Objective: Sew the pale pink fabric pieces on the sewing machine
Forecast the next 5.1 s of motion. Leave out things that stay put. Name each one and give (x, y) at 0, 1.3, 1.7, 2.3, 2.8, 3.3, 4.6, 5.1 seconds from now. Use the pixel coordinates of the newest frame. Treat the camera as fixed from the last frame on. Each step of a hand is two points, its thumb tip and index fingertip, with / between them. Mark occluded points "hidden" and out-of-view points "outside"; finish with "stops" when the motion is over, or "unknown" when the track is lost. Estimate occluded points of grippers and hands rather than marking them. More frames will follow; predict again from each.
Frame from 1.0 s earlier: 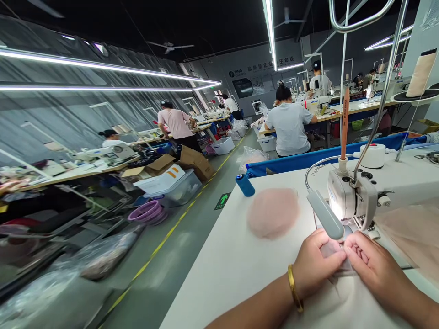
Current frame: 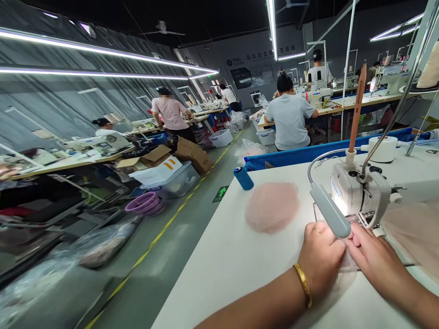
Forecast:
small pale pink sheer fabric piece: (348, 256) (346, 251) (344, 240) (345, 239) (349, 248) (348, 247) (344, 237) (354, 247)
left hand: (337, 246)/(342, 250) (355, 272)/(342, 256) (334, 247)/(342, 246) (344, 246)/(337, 257) (343, 268)/(342, 274) (340, 257)/(340, 262) (336, 241)/(335, 244) (346, 248)/(327, 256)
right hand: (349, 239)/(349, 244) (358, 251)/(344, 244) (354, 240)/(347, 242) (354, 243)/(351, 250) (368, 258)/(354, 255) (367, 249)/(349, 246) (363, 238)/(347, 229) (375, 232)/(364, 232)

